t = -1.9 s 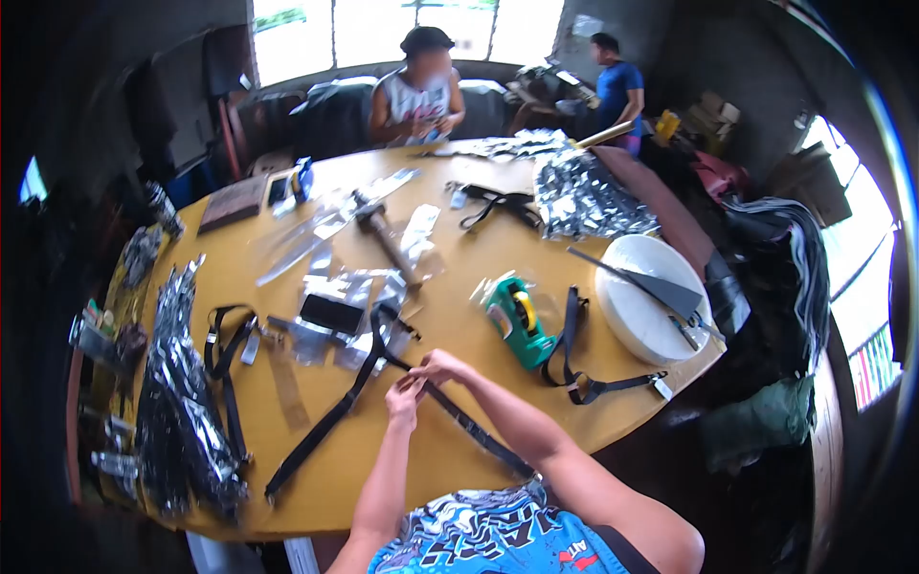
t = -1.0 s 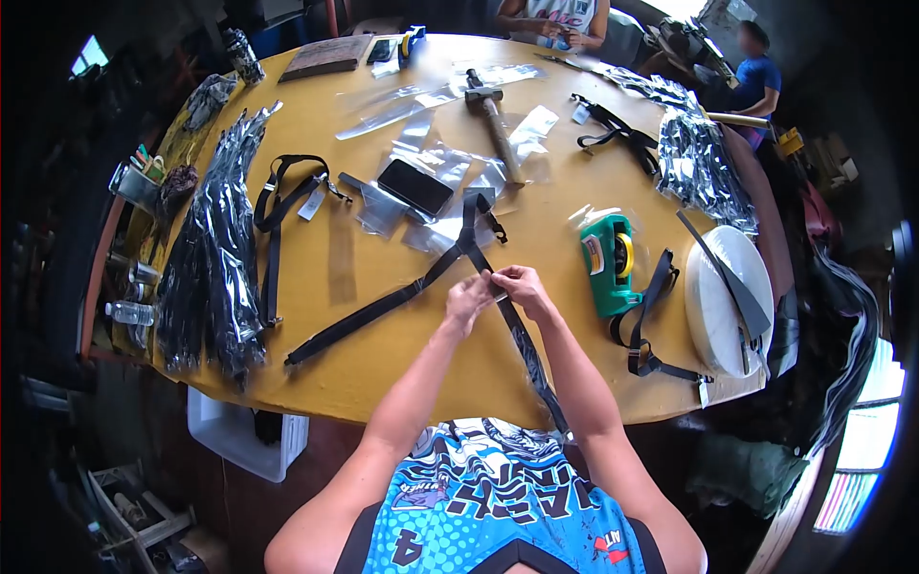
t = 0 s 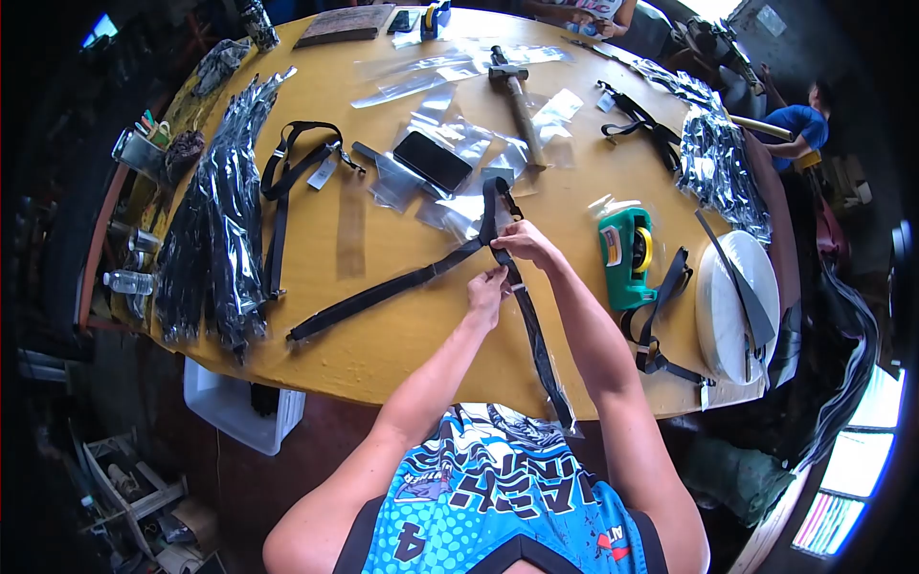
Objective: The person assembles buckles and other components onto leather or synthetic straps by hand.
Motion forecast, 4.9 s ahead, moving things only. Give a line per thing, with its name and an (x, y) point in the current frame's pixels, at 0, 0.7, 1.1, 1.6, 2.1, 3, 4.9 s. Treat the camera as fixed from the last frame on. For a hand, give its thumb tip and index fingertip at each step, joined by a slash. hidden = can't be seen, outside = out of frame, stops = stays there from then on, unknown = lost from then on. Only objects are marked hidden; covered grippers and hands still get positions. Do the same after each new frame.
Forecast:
black Y-shaped suspenders in clear plastic sleeves: (491, 241) (491, 243) (485, 245) (480, 251) (477, 254) (480, 247) (481, 260)
left hand: (504, 267)/(505, 269) (499, 268)/(495, 266) (461, 257)/(450, 240) (470, 271)/(468, 267) (471, 261)/(467, 257) (478, 254)/(471, 248) (150, 226)/(127, 223)
right hand: (493, 243)/(504, 249) (502, 253)/(502, 258) (493, 241)/(494, 245) (488, 245)/(484, 245) (482, 254)/(482, 259) (531, 274)/(546, 265) (520, 405)/(538, 407)

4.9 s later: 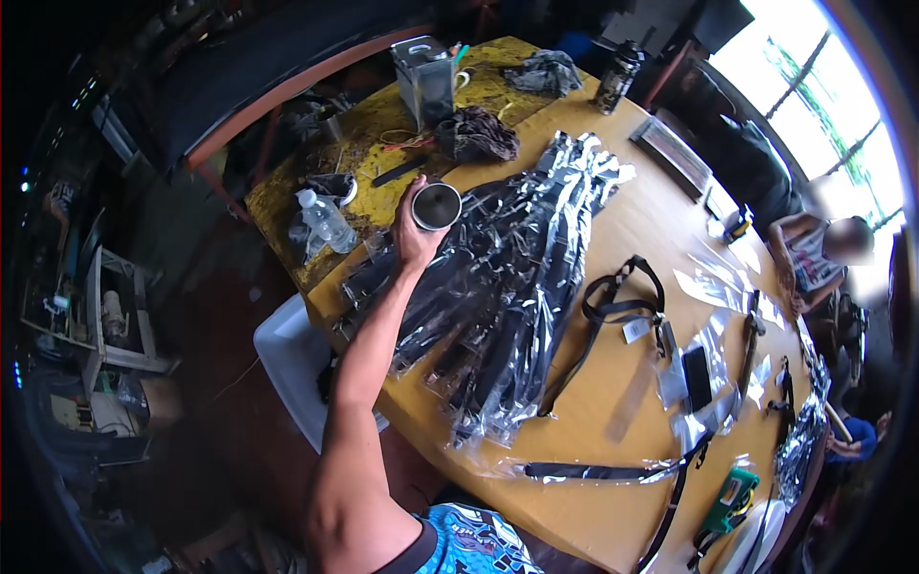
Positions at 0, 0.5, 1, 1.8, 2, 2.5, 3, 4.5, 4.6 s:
stainless steel cup: (434, 207) (664, 475) outside hidden outside (811, 531) (821, 496) hidden hidden
left hand: (447, 217)/(421, 182) (640, 466)/(653, 433) outside outside outside outside outside outside outside
right hand: (650, 571)/outside outside outside outside outside (805, 528)/(806, 528) (813, 496)/(815, 494) outside outside

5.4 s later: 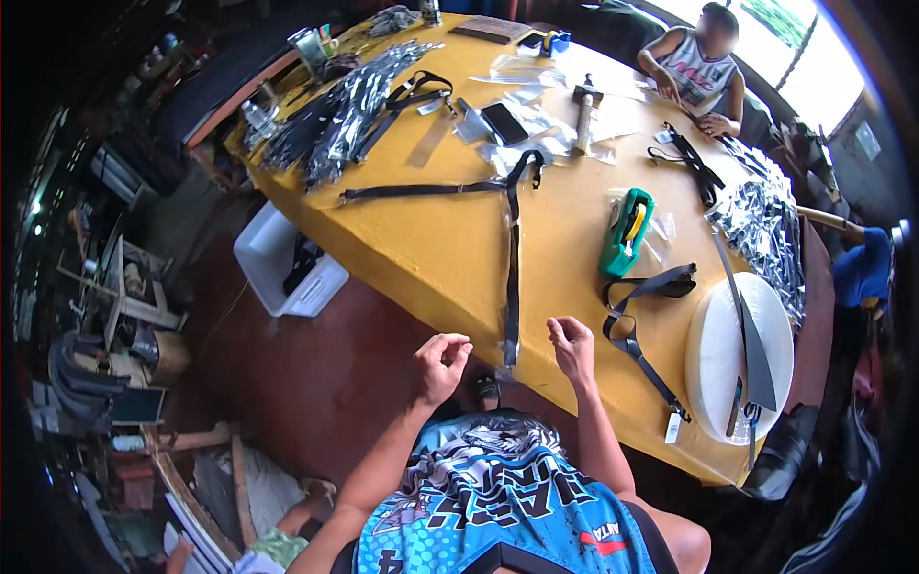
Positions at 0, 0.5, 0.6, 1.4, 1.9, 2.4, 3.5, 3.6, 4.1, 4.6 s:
black Y-shaped suspenders in clear plastic sleeves: (508, 187) (508, 187) (508, 187) (509, 174) (498, 172) (490, 174) (480, 182) stops
left hand: (468, 346)/(466, 343) (441, 203)/(440, 193) (454, 186)/(454, 175) (501, 175)/(504, 176) (493, 161)/(500, 163) (483, 168)/(491, 163) (471, 174)/(480, 168) (472, 171)/(479, 166) (470, 176)/(470, 176) (469, 175)/(470, 177)
right hand: (552, 321)/(550, 328) (530, 255)/(537, 263) (528, 239)/(535, 248) (512, 180)/(512, 187) (506, 172)/(506, 184) (497, 172)/(496, 184) (486, 181)/(486, 190) (485, 176)/(485, 184) stops

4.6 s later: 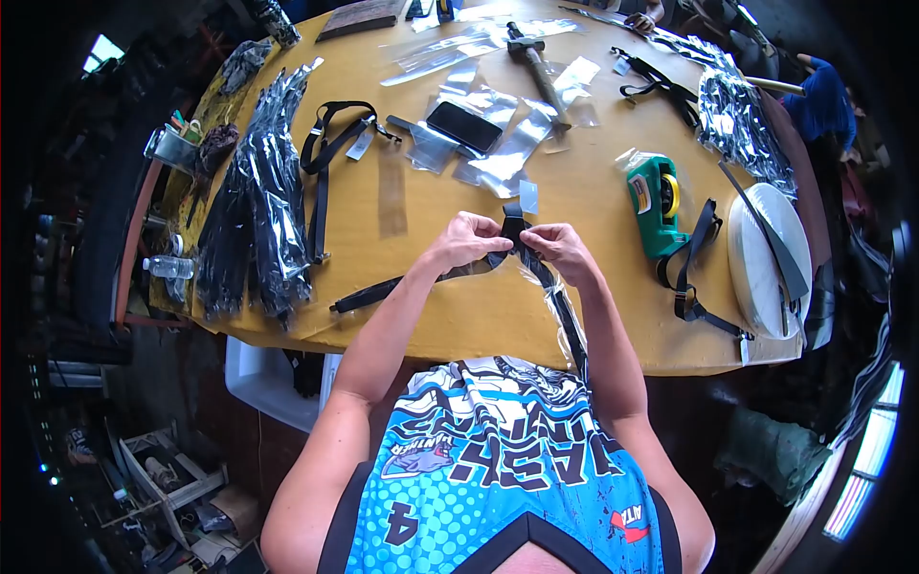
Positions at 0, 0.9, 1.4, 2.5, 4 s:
black Y-shaped suspenders in clear plastic sleeves: (514, 241) (511, 252) (509, 252) (515, 260) (518, 268)
left hand: (510, 243)/(502, 239) (502, 253)/(500, 242) (498, 245)/(494, 240) (499, 255)/(500, 245) (505, 272)/(507, 256)
right hand: (523, 234)/(517, 240) (529, 249)/(525, 253) (523, 258)/(523, 257) (520, 289)/(519, 277) (529, 268)/(522, 271)

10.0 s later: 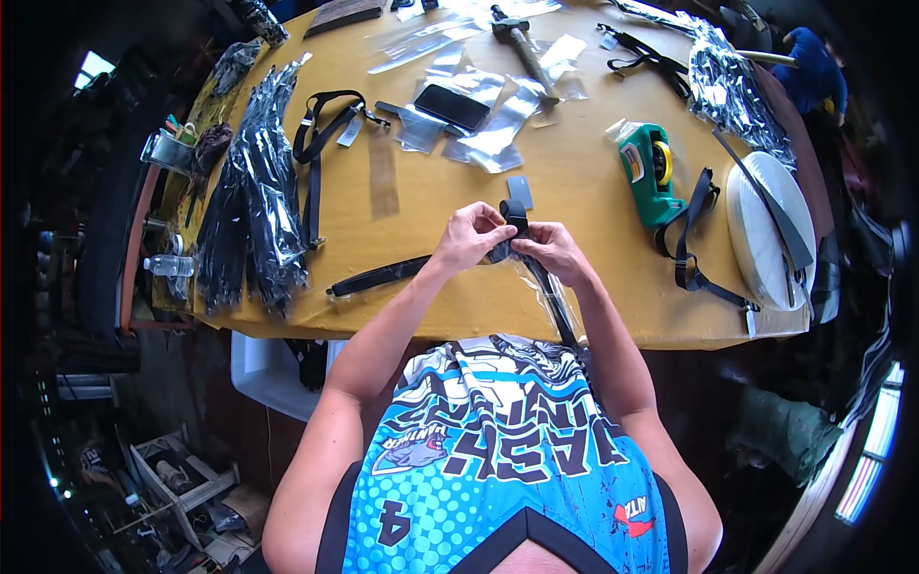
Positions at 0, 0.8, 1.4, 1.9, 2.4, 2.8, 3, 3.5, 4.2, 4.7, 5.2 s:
black Y-shaped suspenders in clear plastic sleeves: (515, 237) (518, 233) (516, 236) (515, 240) (519, 228) (495, 191) (454, 148) (426, 127) (441, 150) (434, 151) (433, 153)
left hand: (511, 232)/(498, 225) (507, 237)/(497, 235) (506, 240)/(494, 215) (506, 251)/(500, 233) (508, 241)/(495, 237) (495, 201)/(497, 196) (453, 154)/(452, 151) (425, 124)/(423, 127) (426, 199)/(407, 178) (438, 156)/(425, 153) (429, 158)/(433, 154)
right hand: (514, 243)/(510, 240) (522, 238)/(515, 237) (525, 238)/(514, 236) (523, 243)/(515, 237) (531, 226)/(521, 212) (508, 190)/(496, 178) (466, 152)/(458, 141) (513, 252)/(543, 220) (603, 278)/(610, 257) (462, 158)/(470, 146) (461, 159)/(466, 163)

